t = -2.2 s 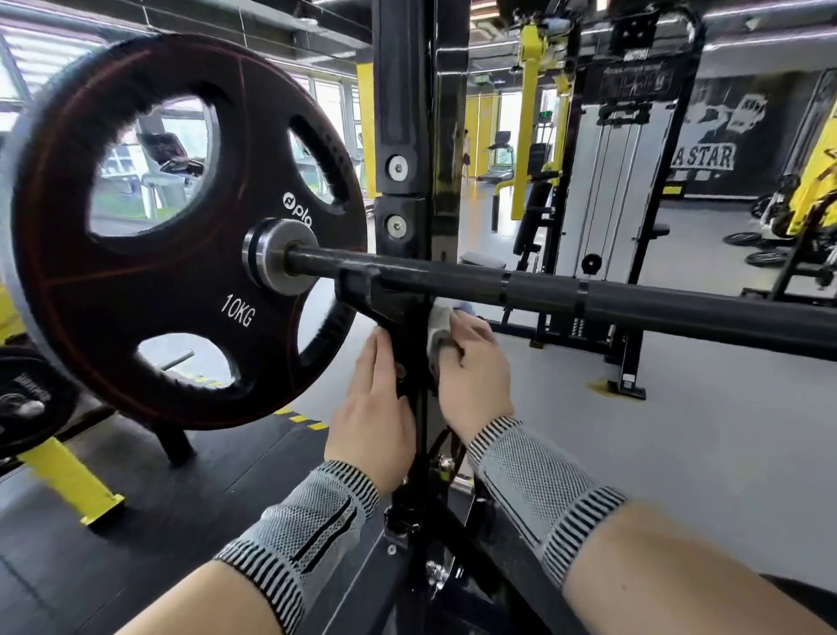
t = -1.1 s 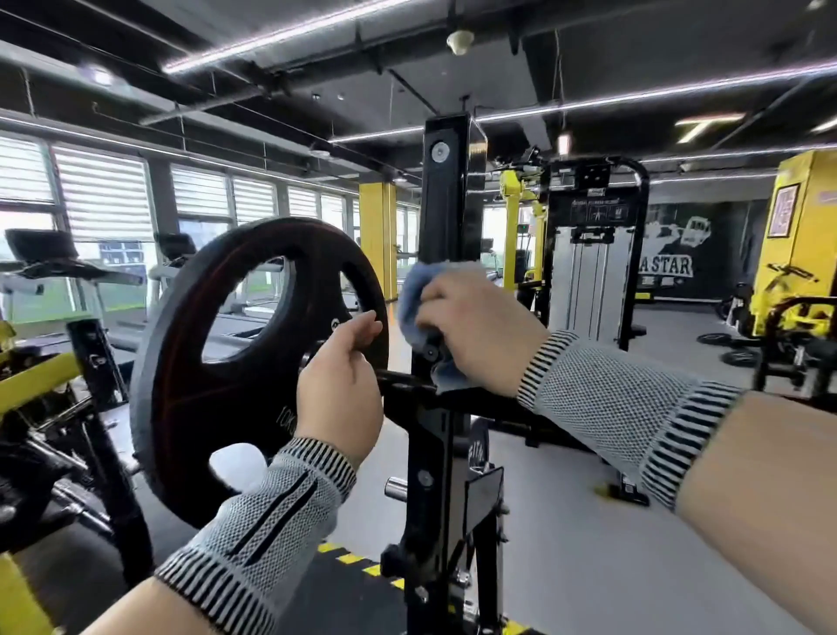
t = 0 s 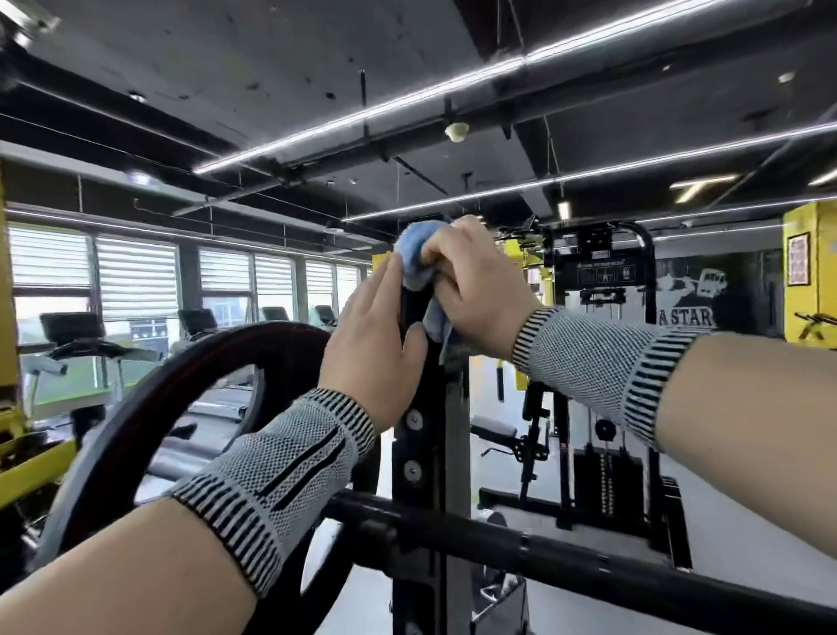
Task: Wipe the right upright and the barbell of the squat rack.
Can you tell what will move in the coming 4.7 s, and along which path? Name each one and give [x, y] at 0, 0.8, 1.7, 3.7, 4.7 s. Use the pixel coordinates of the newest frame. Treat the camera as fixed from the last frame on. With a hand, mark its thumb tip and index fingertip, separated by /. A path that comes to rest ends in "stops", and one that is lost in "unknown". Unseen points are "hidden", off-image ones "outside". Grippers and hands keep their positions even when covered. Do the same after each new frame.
blue and white cleaning cloth: [421, 262] [471, 343] [471, 375] [462, 433] [400, 239]
left hand: [416, 318]/[394, 241] [443, 377]/[408, 287] [446, 380]/[408, 296] [440, 369]/[409, 295] [409, 348]/[409, 283]
right hand: [440, 268]/[428, 260] [477, 337]/[471, 330] [472, 374]/[472, 363] [460, 386]/[459, 388] [416, 262]/[408, 247]

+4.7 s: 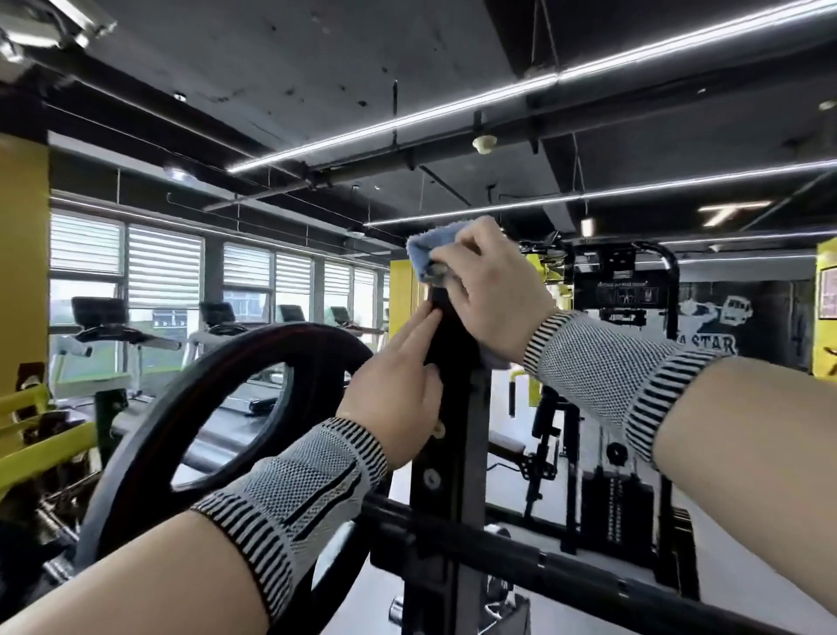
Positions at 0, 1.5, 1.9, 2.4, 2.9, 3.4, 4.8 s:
blue and white cleaning cloth: [434, 251] [440, 478] outside hidden hidden outside [24, 588]
left hand: [437, 358]/[440, 295] [363, 535]/[408, 476] outside outside outside outside [63, 563]/[48, 579]
right hand: [448, 274]/[441, 259] [448, 504]/[479, 507] outside unknown

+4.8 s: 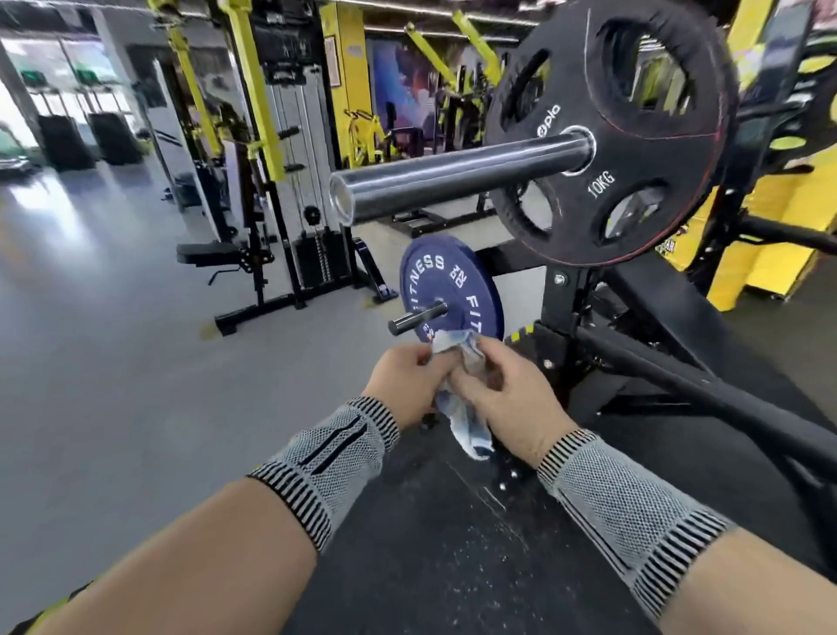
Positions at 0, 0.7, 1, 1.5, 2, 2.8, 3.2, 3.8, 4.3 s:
blue and white cleaning cloth: [462, 390] [311, 359] [290, 300] [347, 264] [427, 254] [545, 240] [560, 246] [561, 238] [555, 208]
left hand: [458, 350]/[449, 379] [313, 362]/[308, 342] [291, 299]/[290, 298] [350, 235]/[345, 252] [434, 242]/[431, 259] [512, 246]/[539, 235] [522, 245]/[550, 233] [525, 239]/[551, 225] [531, 220]/[550, 221]
right hand: [453, 373]/[448, 347] [311, 346]/[291, 323] [286, 288]/[281, 277] [369, 243]/[368, 253] [423, 254]/[434, 248] [532, 247]/[539, 242] [542, 251]/[564, 241] [537, 249]/[562, 240] [537, 217]/[557, 209]

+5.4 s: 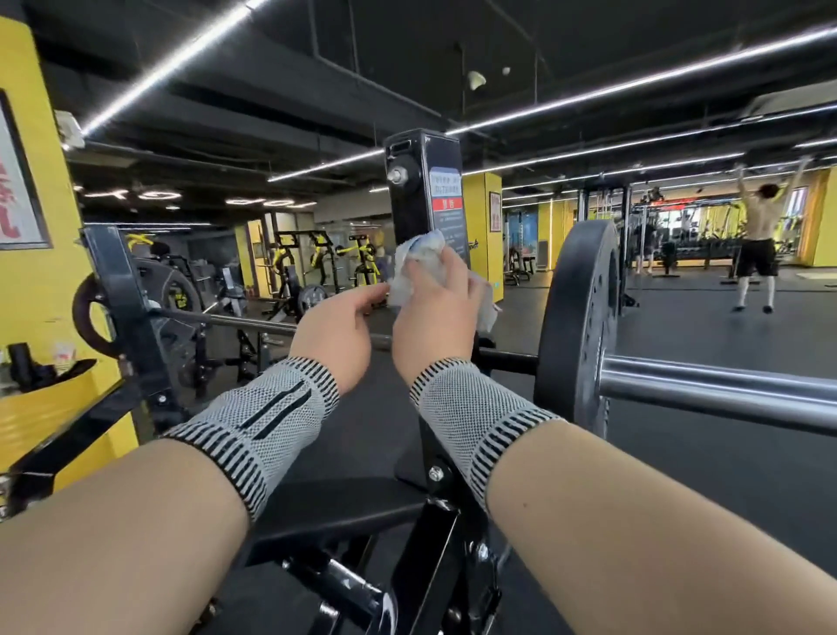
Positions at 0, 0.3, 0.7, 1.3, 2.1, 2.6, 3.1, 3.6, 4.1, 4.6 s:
blue and white cleaning cloth: [425, 262] [409, 268] [410, 246] [405, 207] [396, 304] [401, 219] [416, 372] [434, 398] [426, 413] [426, 443]
left hand: [350, 309]/[384, 279] [339, 313]/[376, 280] [356, 306]/[380, 269] [398, 326]/[403, 286] [386, 350]/[389, 303] [388, 338]/[385, 290] [381, 385]/[389, 340] [392, 412]/[395, 364] [396, 441]/[403, 396] [393, 447]/[423, 418]
right hand: [410, 301]/[410, 257] [427, 284]/[413, 253] [427, 262]/[393, 232] [426, 232]/[399, 200] [419, 320]/[393, 307] [421, 240]/[394, 202] [428, 385]/[420, 357] [448, 421]/[437, 382] [453, 446]/[436, 412] [452, 483]/[429, 438]

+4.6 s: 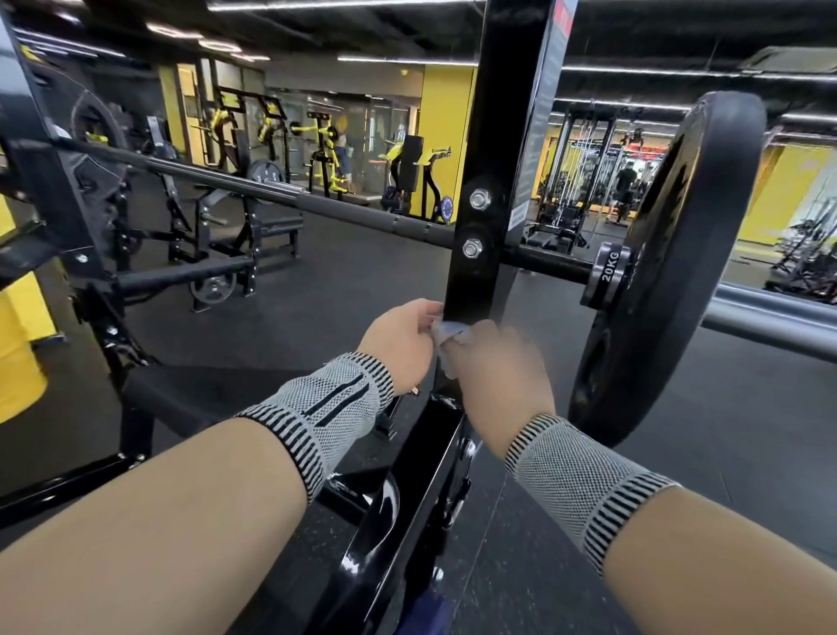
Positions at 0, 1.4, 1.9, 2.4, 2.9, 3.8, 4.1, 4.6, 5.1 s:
blue and white cleaning cloth: [449, 340] [477, 295] [453, 396] [486, 398] [466, 453] [470, 492] [506, 526] [458, 476] [451, 493]
left hand: [411, 340]/[446, 314] [417, 349]/[444, 318] [406, 386]/[423, 353] [417, 408]/[448, 392] [446, 446]/[471, 425] [479, 518]/[495, 487] [469, 550]/[481, 516] [456, 563]/[459, 519] [446, 577]/[446, 514]
right hand: [475, 384]/[452, 336] [479, 297]/[483, 289] [468, 415]/[451, 382] [489, 422]/[477, 401] [467, 477]/[458, 450] [471, 513]/[462, 518] [520, 528]/[517, 529] [468, 492]/[461, 488] [465, 507]/[451, 494]

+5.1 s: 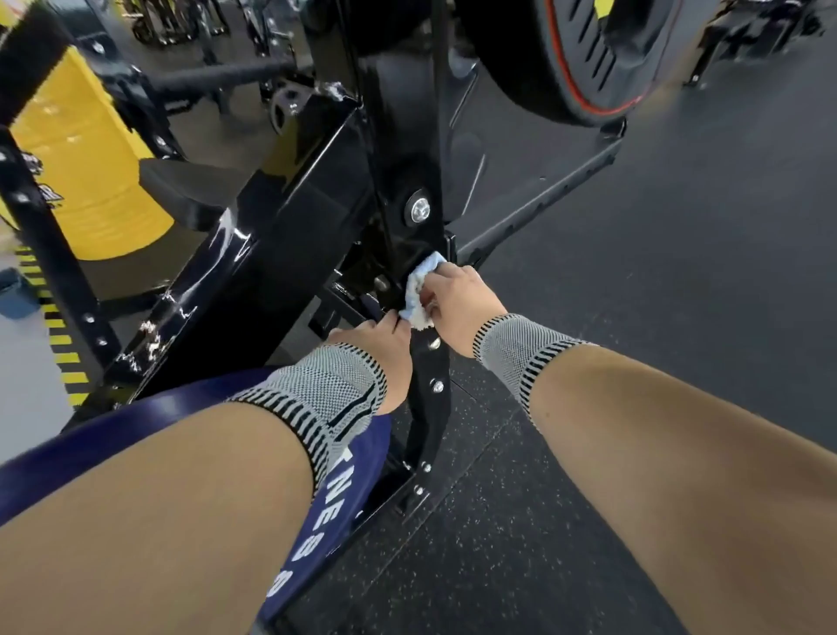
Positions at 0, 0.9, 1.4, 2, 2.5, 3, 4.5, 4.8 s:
blue and white cleaning cloth: [420, 285] [438, 348] [458, 387] [467, 404] [417, 365] [406, 365] [437, 400] [436, 424]
left hand: [384, 368]/[404, 306] [432, 411]/[410, 369] [424, 395]/[403, 375] [418, 402]/[406, 375] [399, 415]/[398, 380] [403, 427]/[390, 397] [421, 448]/[417, 418] [422, 450]/[417, 419]
right hand: [435, 304]/[422, 288] [447, 374]/[440, 363] [449, 386]/[449, 385] [456, 390]/[465, 395] [431, 374]/[417, 363] [414, 398]/[406, 371] [452, 401]/[442, 401] [449, 429]/[441, 428]

